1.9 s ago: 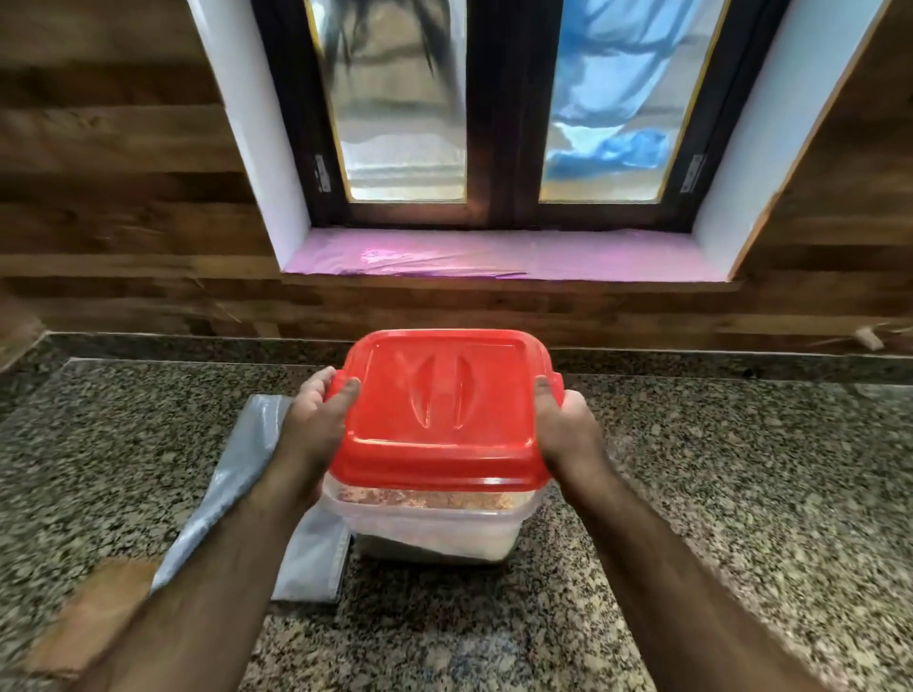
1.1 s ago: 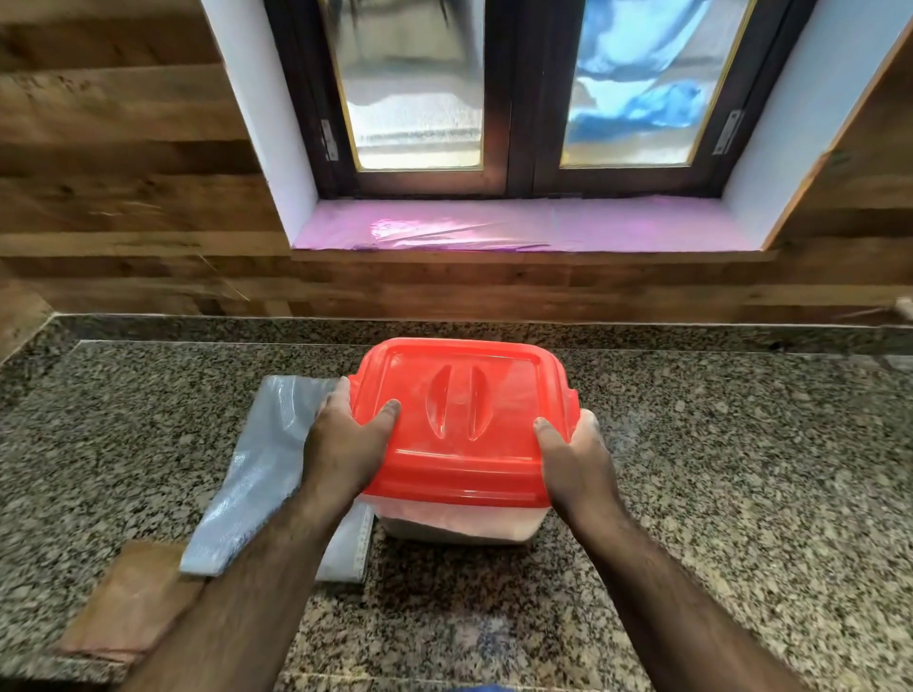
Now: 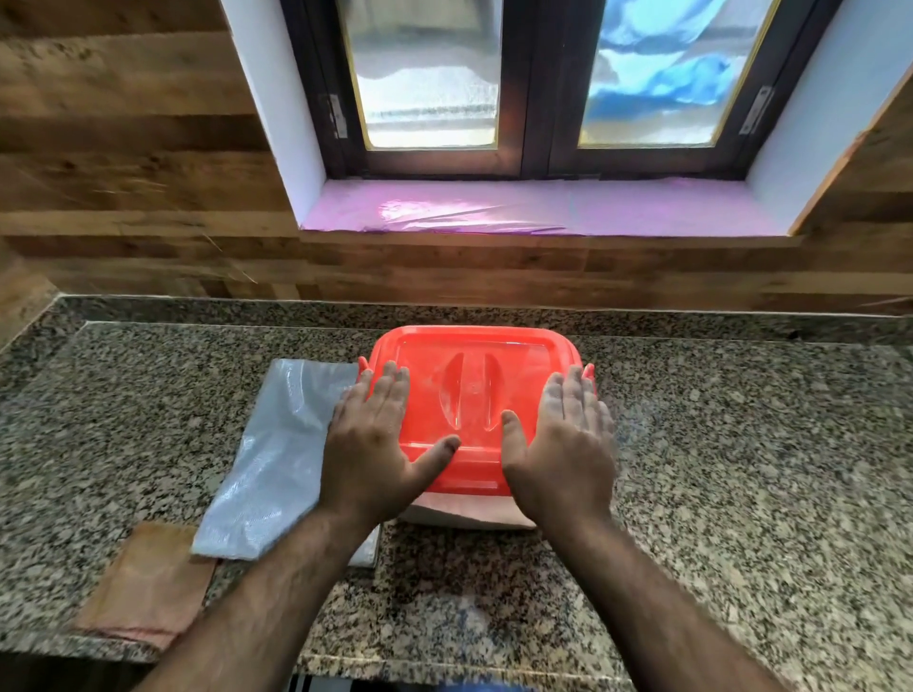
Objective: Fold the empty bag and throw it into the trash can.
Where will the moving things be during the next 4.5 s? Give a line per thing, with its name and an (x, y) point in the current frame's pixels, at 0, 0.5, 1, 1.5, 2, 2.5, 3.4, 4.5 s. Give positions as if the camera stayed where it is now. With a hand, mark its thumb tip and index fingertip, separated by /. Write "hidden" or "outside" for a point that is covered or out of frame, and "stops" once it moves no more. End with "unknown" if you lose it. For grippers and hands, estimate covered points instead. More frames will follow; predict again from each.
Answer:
red plastic lid: (472, 399) (481, 325) (490, 286) stops
translucent plastic container: (471, 507) (478, 418) (480, 374) (491, 371) stops
empty white plastic bag: (292, 459) (292, 459) (292, 459) (315, 455) (289, 446) (282, 467) (268, 470) (219, 458)
left hand: (455, 429)/(401, 375) (464, 351)/(420, 319) (452, 311)/(412, 273) (283, 447)/(258, 434) (245, 457)/(253, 444) (237, 457)/(243, 447) (301, 454)/(309, 443) (200, 475)/(190, 461)
right hand: (509, 412)/(564, 372) (515, 343)/(552, 317) (493, 331)/(528, 291) (391, 455)/(407, 457) (373, 454)/(364, 435) (383, 446)/(377, 442) (373, 431)/(368, 425) (326, 422)/(304, 416)

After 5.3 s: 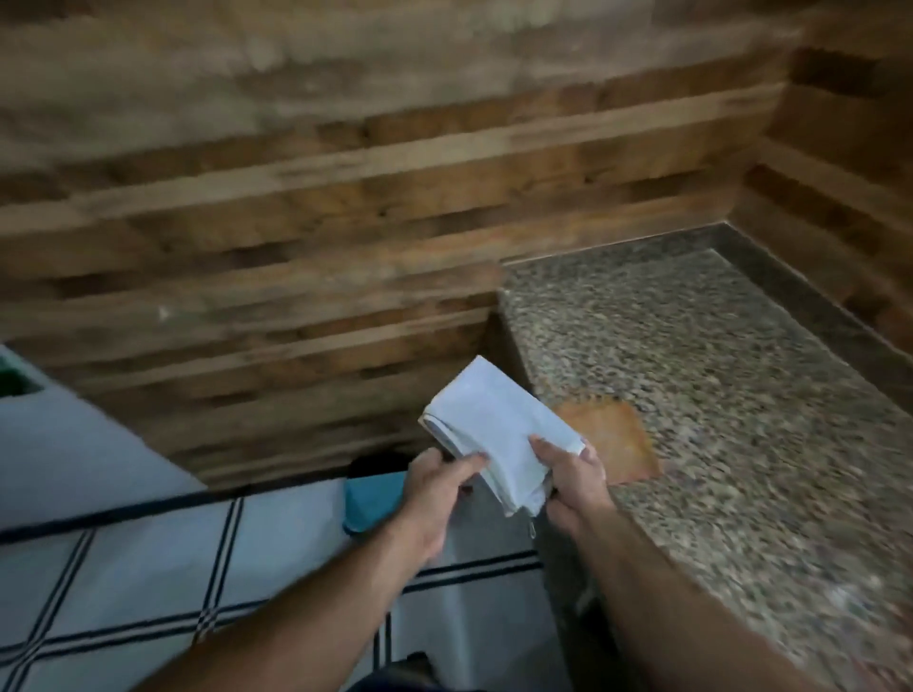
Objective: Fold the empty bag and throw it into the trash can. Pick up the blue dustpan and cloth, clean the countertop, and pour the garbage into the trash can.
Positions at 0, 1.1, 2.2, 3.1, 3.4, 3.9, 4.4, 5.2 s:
empty white plastic bag: (499, 432) (302, 517) (389, 501) (380, 492) (359, 467) hidden hidden hidden
blue dustpan: (374, 499) (374, 499) (455, 473) (441, 450) (427, 434) (506, 339) (758, 465) (850, 579)
orange-brown cloth: (611, 439) (611, 439) (611, 439) (611, 439) (611, 439) (611, 439) (611, 439) (841, 397)
left hand: (485, 446)/(479, 447) (296, 521)/(292, 526) (388, 510)/(388, 499) (374, 502)/(369, 503) (352, 475)/(354, 473) (404, 386)/(406, 389) (579, 439)/(580, 431) (822, 399)/(810, 390)
right hand: (526, 444)/(538, 433) (362, 543)/(373, 546) (438, 501)/(441, 518) (421, 478)/(425, 499) (405, 465)/(407, 494) (473, 393)/(468, 434) (718, 500)/(683, 539) (815, 607)/(751, 623)

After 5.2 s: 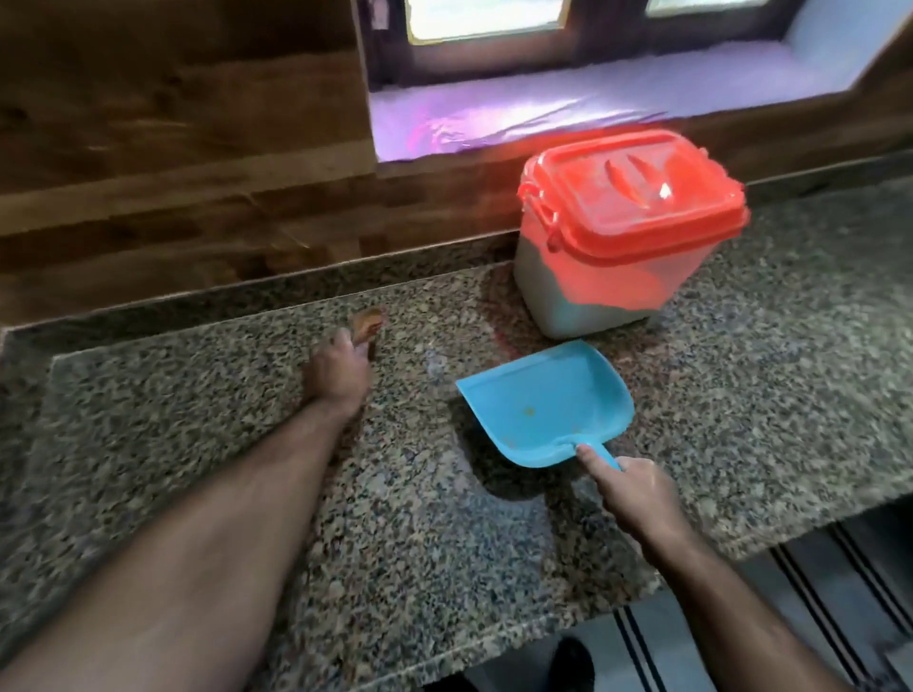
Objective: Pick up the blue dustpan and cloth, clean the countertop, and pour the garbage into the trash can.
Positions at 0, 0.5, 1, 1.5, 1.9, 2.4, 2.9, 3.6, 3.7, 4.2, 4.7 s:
blue dustpan: (549, 405) (676, 453) (771, 560) outside outside outside (714, 656) (752, 632) (760, 636) (754, 632) (777, 638)
orange-brown cloth: (362, 331) (495, 379) (535, 514) (409, 618) (380, 615) (389, 581) (666, 525) (768, 486) (738, 499) (596, 555) (674, 544)
left hand: (364, 347)/(349, 350) (511, 399)/(521, 359) (526, 535)/(547, 503) (385, 657)/(389, 636) (358, 636)/(351, 604) (420, 585)/(415, 584) (664, 521)/(670, 511) (745, 501)/(770, 507) (761, 535)/(768, 539) (640, 572)/(662, 554) (720, 554)/(736, 552)
right hand: (582, 442)/(605, 496) (707, 499)/(722, 567) (821, 622)/outside outside outside outside outside (777, 688)/outside (781, 689)/outside (768, 686)/outside (783, 688)/outside

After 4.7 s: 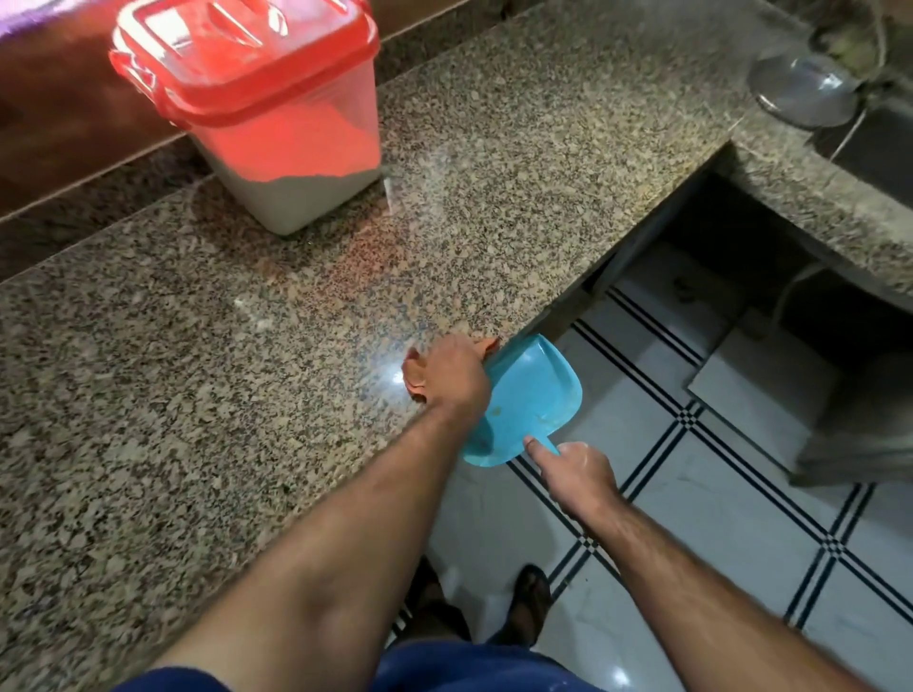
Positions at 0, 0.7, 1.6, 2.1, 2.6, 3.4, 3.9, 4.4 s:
blue dustpan: (522, 401) (528, 390) (584, 342) (607, 334) (587, 344) (452, 628) outside outside
orange-brown cloth: (428, 368) (492, 311) (498, 265) (594, 229) (489, 308) outside outside outside
left hand: (462, 359)/(471, 351) (499, 315)/(502, 311) (527, 268)/(531, 257) (597, 255)/(606, 239) (525, 313)/(521, 308) outside outside outside
right hand: (531, 434)/(552, 481) (544, 424)/(561, 471) (604, 367)/(621, 409) (616, 362)/(633, 398) (605, 370)/(617, 413) (488, 656)/(538, 681) outside outside

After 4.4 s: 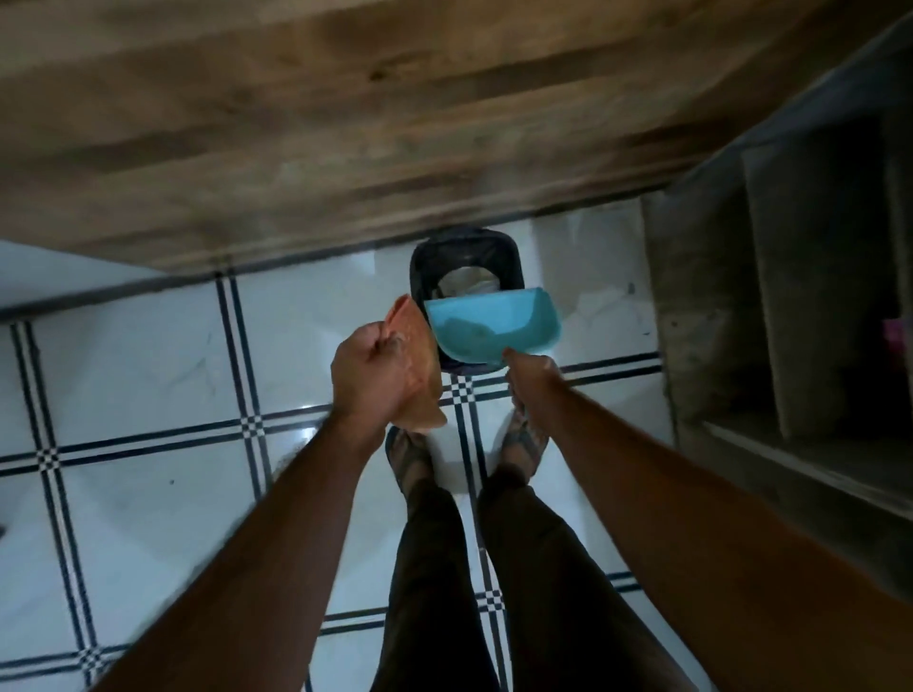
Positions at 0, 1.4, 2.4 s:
orange-brown cloth: (415, 364) (407, 349) outside
left hand: (400, 341)/(409, 341) (394, 328)/(399, 324) outside
right hand: (508, 358)/(510, 371) (472, 352)/(484, 356) unknown

